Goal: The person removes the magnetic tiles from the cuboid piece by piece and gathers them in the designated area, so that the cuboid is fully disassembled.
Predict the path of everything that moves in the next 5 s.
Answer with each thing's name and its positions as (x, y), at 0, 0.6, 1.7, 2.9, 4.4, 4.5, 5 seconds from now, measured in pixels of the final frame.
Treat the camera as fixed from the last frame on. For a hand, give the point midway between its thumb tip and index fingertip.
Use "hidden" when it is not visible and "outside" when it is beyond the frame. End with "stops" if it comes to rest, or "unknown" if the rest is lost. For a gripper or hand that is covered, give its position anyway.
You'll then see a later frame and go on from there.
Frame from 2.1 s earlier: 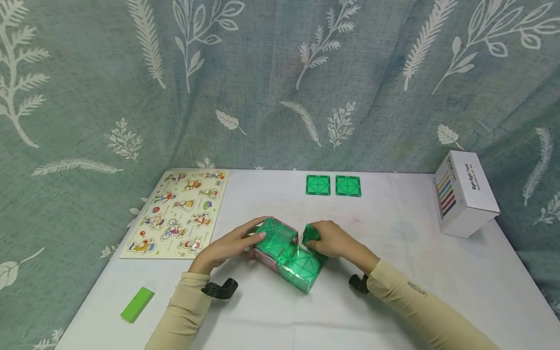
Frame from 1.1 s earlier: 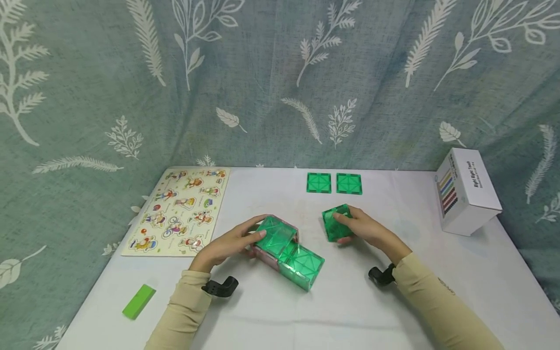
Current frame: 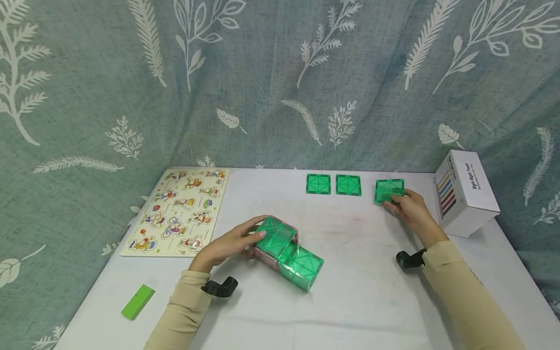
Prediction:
right hand: (383, 192) (382, 189) (381, 189) (380, 192) (352, 197) (342, 205) (309, 231)

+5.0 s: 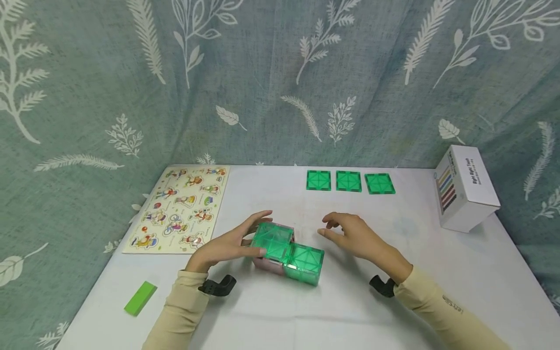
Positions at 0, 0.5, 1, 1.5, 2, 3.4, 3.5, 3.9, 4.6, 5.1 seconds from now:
green and pink magnetic tile cuboid: (272, 246) (271, 248) (272, 249) (272, 249) (273, 249) (272, 248) (272, 248) (272, 249) (268, 253) (266, 256)
green square magnetic tile: (301, 275) (301, 275) (300, 269) (301, 270) (301, 270) (303, 285) (303, 285) (310, 285) (328, 246) (324, 203)
green square magnetic tile: (306, 259) (306, 257) (306, 255) (306, 257) (306, 257) (306, 257) (306, 257) (306, 257) (302, 264) (300, 269)
left hand: (257, 231) (261, 245) (263, 246) (263, 248) (263, 248) (262, 247) (263, 247) (262, 248) (258, 252) (256, 256)
right hand: (309, 227) (278, 259) (278, 273) (281, 275) (283, 276) (285, 283) (289, 284) (293, 289) (317, 249) (310, 201)

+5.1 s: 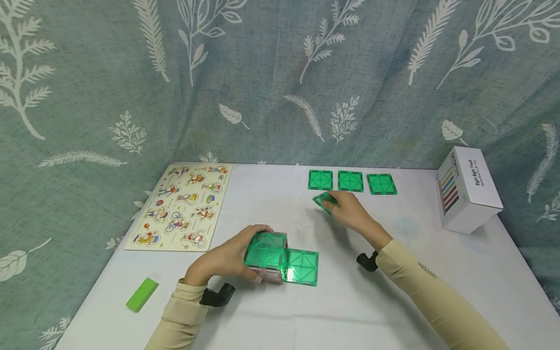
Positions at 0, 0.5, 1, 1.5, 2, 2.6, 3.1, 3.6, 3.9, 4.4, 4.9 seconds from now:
right hand: (312, 200) (305, 194) (303, 200) (302, 207) stops

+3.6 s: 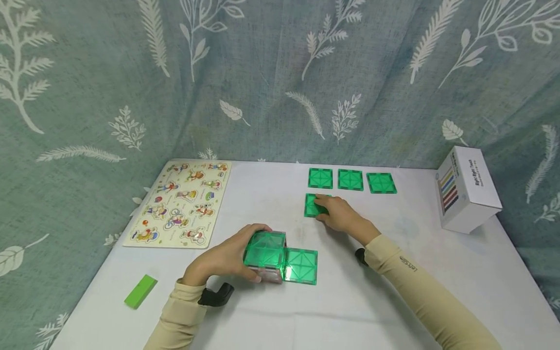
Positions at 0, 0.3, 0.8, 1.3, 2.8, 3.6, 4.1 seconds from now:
right hand: (304, 209) (304, 208) (304, 209) (303, 211) (284, 261) (284, 267) (283, 267)

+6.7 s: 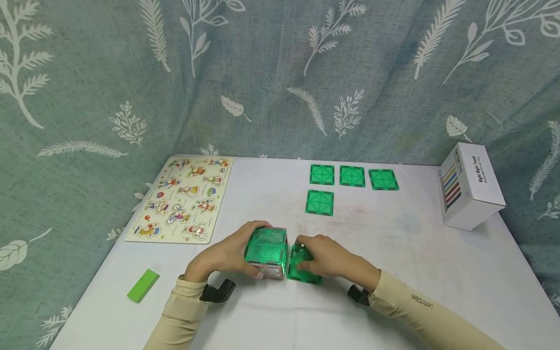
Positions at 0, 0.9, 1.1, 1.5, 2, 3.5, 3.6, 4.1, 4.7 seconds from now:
green square magnetic tile: (304, 263) (333, 226) (341, 218) (355, 208) stops
right hand: (285, 257) (326, 213) (337, 206) (353, 198) (354, 199) (351, 204) stops

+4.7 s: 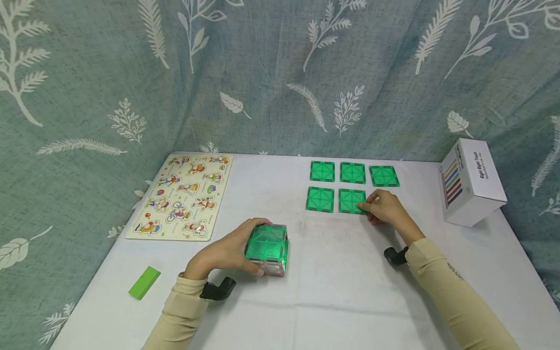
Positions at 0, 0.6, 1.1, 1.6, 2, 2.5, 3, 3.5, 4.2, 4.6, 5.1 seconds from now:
right hand: (352, 204) (353, 205) (352, 200) (333, 197) (312, 218) (280, 233) (256, 242) (245, 250) stops

